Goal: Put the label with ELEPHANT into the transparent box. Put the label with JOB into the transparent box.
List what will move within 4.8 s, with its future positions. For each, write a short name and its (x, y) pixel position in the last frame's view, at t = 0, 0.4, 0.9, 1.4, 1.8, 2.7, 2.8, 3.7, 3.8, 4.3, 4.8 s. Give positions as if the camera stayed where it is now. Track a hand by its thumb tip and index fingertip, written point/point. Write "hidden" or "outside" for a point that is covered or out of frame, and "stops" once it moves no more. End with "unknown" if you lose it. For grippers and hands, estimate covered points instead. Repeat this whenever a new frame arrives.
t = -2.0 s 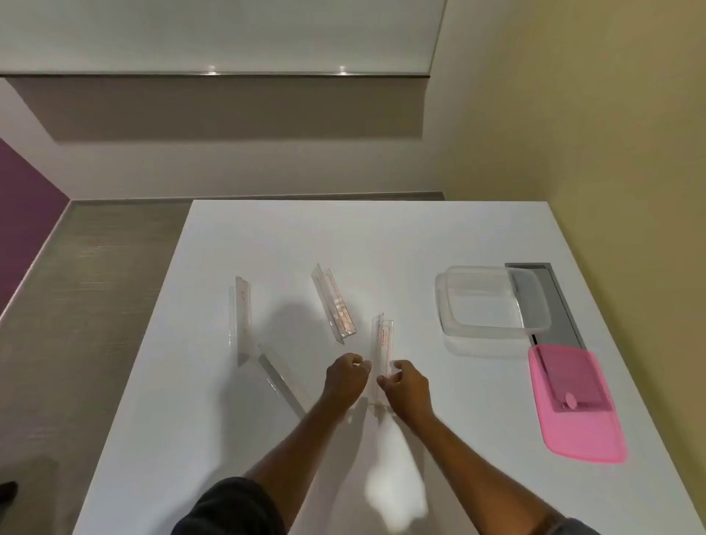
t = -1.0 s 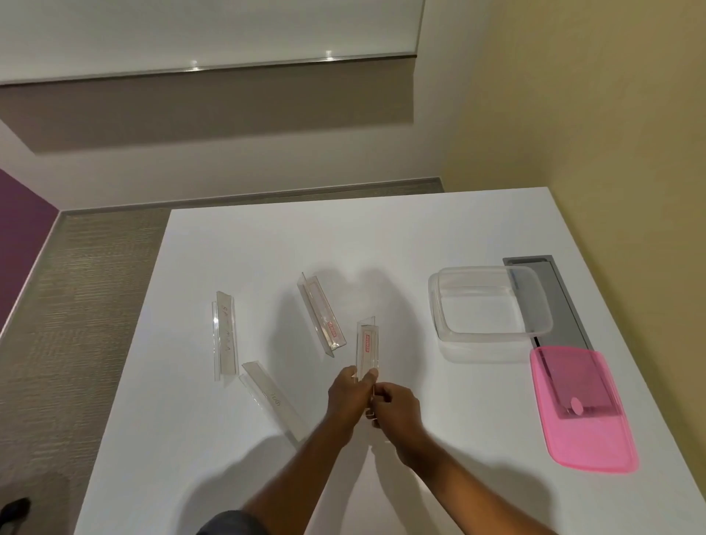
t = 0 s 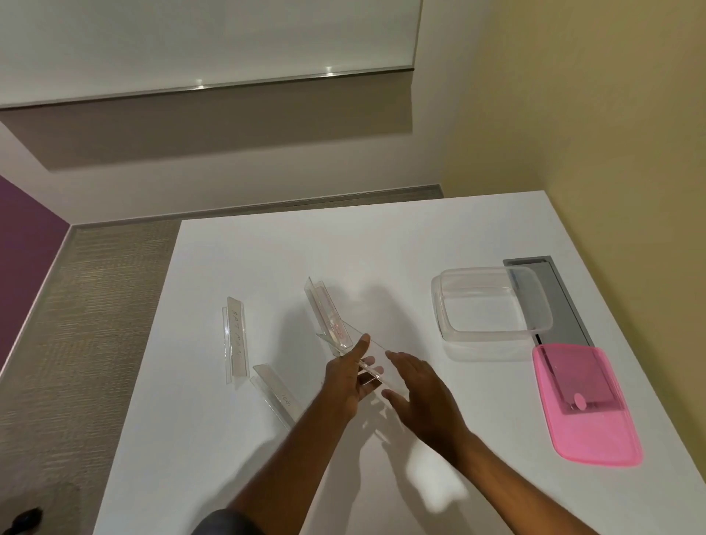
clear ELEPHANT label holder: (364, 355) (375, 354) (391, 350) (428, 332) (472, 308) (492, 292) (490, 294) (483, 298) stops
left hand: (368, 340)/(360, 346) (332, 333)/(337, 335) (337, 345)/(342, 344) (378, 326)/(380, 325) (426, 305)/(423, 301) (461, 300)/(464, 285) (459, 300)/(462, 288) (450, 302)/(458, 292) (450, 301)/(459, 292) (454, 281)/(458, 272) (352, 344)/(353, 337)
right hand: (383, 392)/(388, 352) (405, 381)/(404, 354) (428, 346)/(423, 343) (464, 363)/(455, 324) (506, 336)/(494, 303) (522, 305)/(514, 284) (521, 305)/(513, 287) (515, 302)/(508, 295) (515, 299)/(508, 293) (490, 292)/(501, 272) (392, 346)/(399, 328)

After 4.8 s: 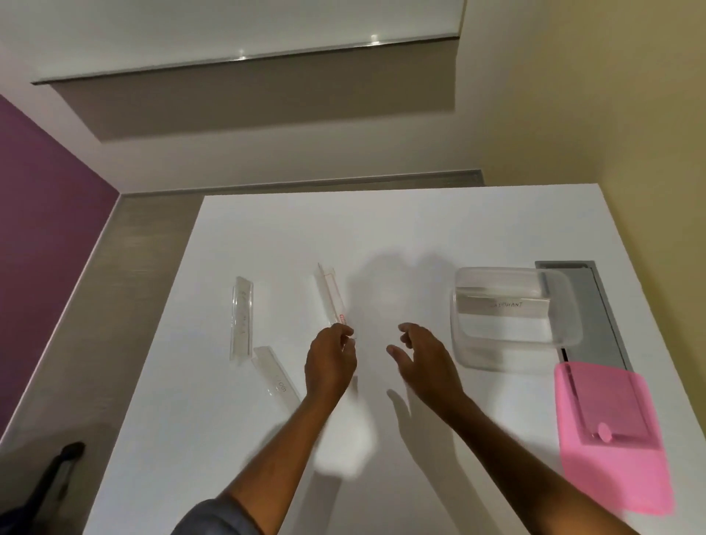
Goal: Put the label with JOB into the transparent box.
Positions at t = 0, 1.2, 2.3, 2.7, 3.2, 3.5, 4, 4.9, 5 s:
clear JOB label holder: (277, 381) (273, 380) (333, 367) (393, 363) (469, 343) (503, 322) (519, 315) (511, 333) (511, 333)
left hand: (348, 340)/(350, 332) (277, 392)/(275, 390) (306, 368)/(298, 330) (356, 384)/(367, 345) (437, 356)/(447, 320) (467, 330)/(482, 296) (481, 310)/(490, 300) (477, 326)/(482, 322) (476, 325)/(481, 321)
right hand: (389, 346)/(400, 327) (286, 412)/(303, 401) (368, 393)/(366, 356) (430, 383)/(420, 344) (509, 370)/(497, 327) (540, 346)/(536, 308) (554, 330)/(540, 302) (553, 331)/(535, 321) (551, 330)/(534, 321)

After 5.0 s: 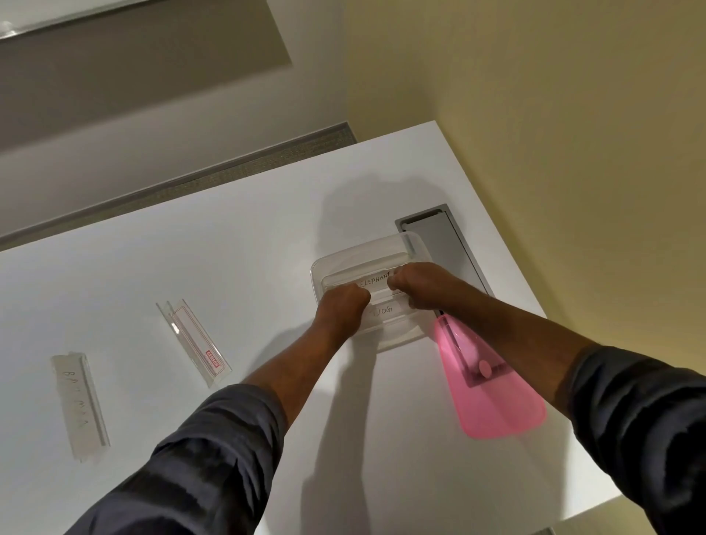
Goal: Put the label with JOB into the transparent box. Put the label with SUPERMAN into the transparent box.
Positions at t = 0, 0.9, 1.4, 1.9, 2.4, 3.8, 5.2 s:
clear SUPERMAN label holder: (193, 342) (193, 342) (193, 342) (188, 340) (178, 361) (192, 369) (310, 350)
left hand: (349, 313)/(354, 305) (288, 300)/(300, 289) (175, 377)/(185, 357) (181, 395)/(185, 375) (160, 382)/(157, 374) (154, 387)/(162, 376) (269, 390)/(272, 347)
right hand: (418, 293)/(402, 288) (350, 290)/(352, 283) (220, 370)/(224, 363) (195, 388)/(202, 379) (196, 391)/(188, 391) (207, 396)/(211, 376) (354, 372)/(322, 335)

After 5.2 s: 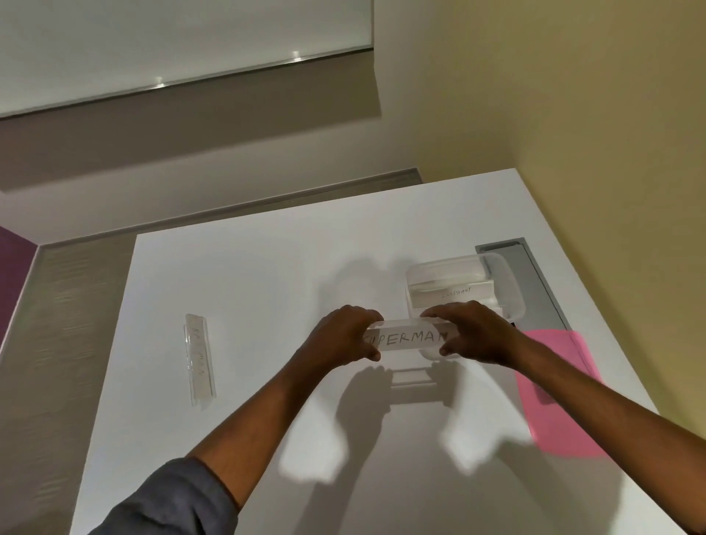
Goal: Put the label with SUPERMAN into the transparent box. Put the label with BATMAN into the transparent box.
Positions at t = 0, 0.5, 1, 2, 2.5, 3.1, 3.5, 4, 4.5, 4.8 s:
clear SUPERMAN label holder: (405, 336) (458, 305) (460, 290) (454, 293) stops
left hand: (377, 358)/(380, 325) (430, 315)/(431, 289) (429, 296)/(432, 283) (424, 291)/(430, 285) (432, 286)/(440, 276) (353, 316)/(354, 309) (239, 363)/(242, 358) (179, 387)/(175, 380) (188, 390)/(187, 379) (181, 387)/(182, 381)
right hand: (449, 356)/(423, 321) (500, 316)/(482, 283) (500, 295)/(489, 277) (493, 281)/(484, 282) (482, 286)/(478, 274) (381, 320)/(381, 305) (276, 371)/(275, 352) (207, 400)/(215, 376) (217, 393)/(214, 379) (211, 386)/(210, 374)

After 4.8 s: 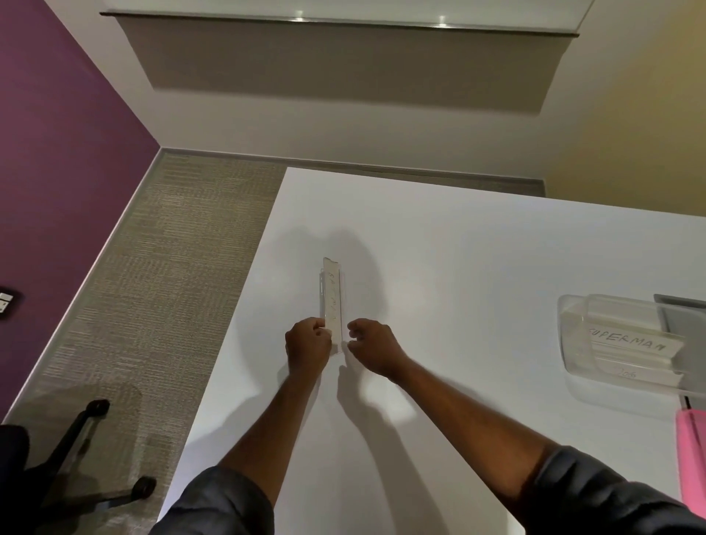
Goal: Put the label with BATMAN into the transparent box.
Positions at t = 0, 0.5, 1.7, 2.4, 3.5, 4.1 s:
clear BATMAN label holder: (331, 304) (346, 296) (464, 342) (605, 363) (646, 367) (640, 372)
left hand: (324, 333)/(323, 327) (349, 333)/(344, 326) (451, 352)/(437, 286) (564, 370)/(575, 341) (609, 367)/(612, 345) (599, 365)/(601, 352)
right hand: (356, 344)/(352, 331) (349, 322)/(359, 329) (503, 382)/(497, 355) (652, 402)/(631, 363) (693, 387)/(676, 355) (685, 379)/(671, 361)

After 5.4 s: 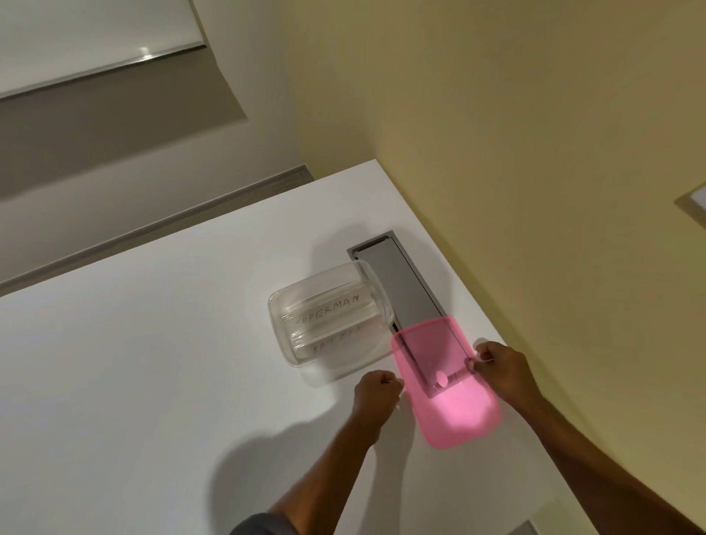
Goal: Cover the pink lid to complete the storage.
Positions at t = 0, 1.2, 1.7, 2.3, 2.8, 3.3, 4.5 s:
pink plastic lid: (445, 382) (436, 331) (409, 312) (344, 312) (332, 314) stops
left hand: (397, 390)/(398, 394) (400, 296)/(409, 311) (374, 319)/(370, 309) (286, 335)/(295, 337) (275, 338)/(270, 325) (268, 303)/(261, 297) (266, 296)/(274, 300)
right hand: (471, 365)/(479, 363) (464, 352)/(453, 338) (449, 305)/(463, 286) (394, 289)/(396, 280) (380, 287)/(381, 281) (380, 285)/(379, 280) (358, 247)/(370, 264)

